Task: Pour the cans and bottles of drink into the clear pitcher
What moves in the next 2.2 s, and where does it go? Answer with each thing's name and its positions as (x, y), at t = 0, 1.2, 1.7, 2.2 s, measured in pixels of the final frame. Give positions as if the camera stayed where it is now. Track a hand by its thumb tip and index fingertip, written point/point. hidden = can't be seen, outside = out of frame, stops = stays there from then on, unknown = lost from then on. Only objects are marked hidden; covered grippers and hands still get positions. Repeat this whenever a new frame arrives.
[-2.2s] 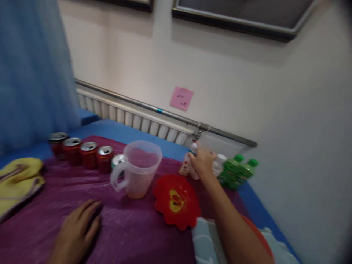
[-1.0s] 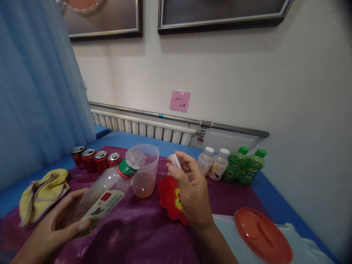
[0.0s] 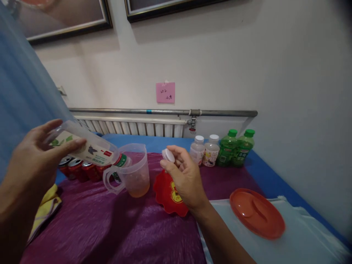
white bottle cap: (168, 155) (159, 161) (154, 164) (154, 166)
right hand: (161, 160)/(165, 148) (151, 164)/(157, 154) (146, 166)/(154, 159) (147, 168)/(153, 161)

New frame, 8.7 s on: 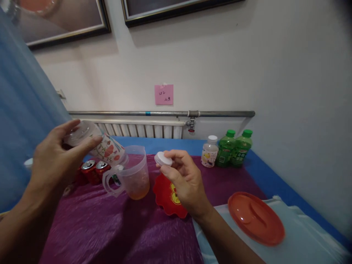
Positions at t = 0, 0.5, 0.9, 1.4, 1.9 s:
clear bottle with red and blue fruit label: (99, 145) (102, 150) (111, 182) (122, 219) (129, 226)
white bottle cap: (163, 158) (156, 164) (152, 165) (138, 176) (130, 185)
right hand: (161, 167)/(165, 157) (154, 173)/(155, 155) (150, 171)/(149, 160) (136, 187)/(136, 171) (132, 194)/(127, 178)

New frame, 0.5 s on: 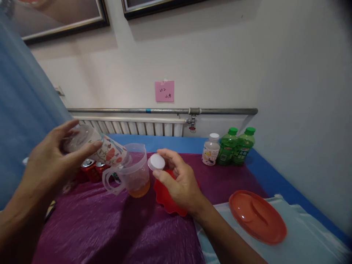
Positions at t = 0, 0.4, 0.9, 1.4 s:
clear bottle with red and blue fruit label: (101, 148) (111, 181) (122, 218) (129, 225)
white bottle cap: (157, 162) (152, 163) (138, 175) (130, 184)
right hand: (154, 172)/(156, 153) (150, 169)/(149, 158) (136, 186)/(136, 170) (131, 193)/(126, 177)

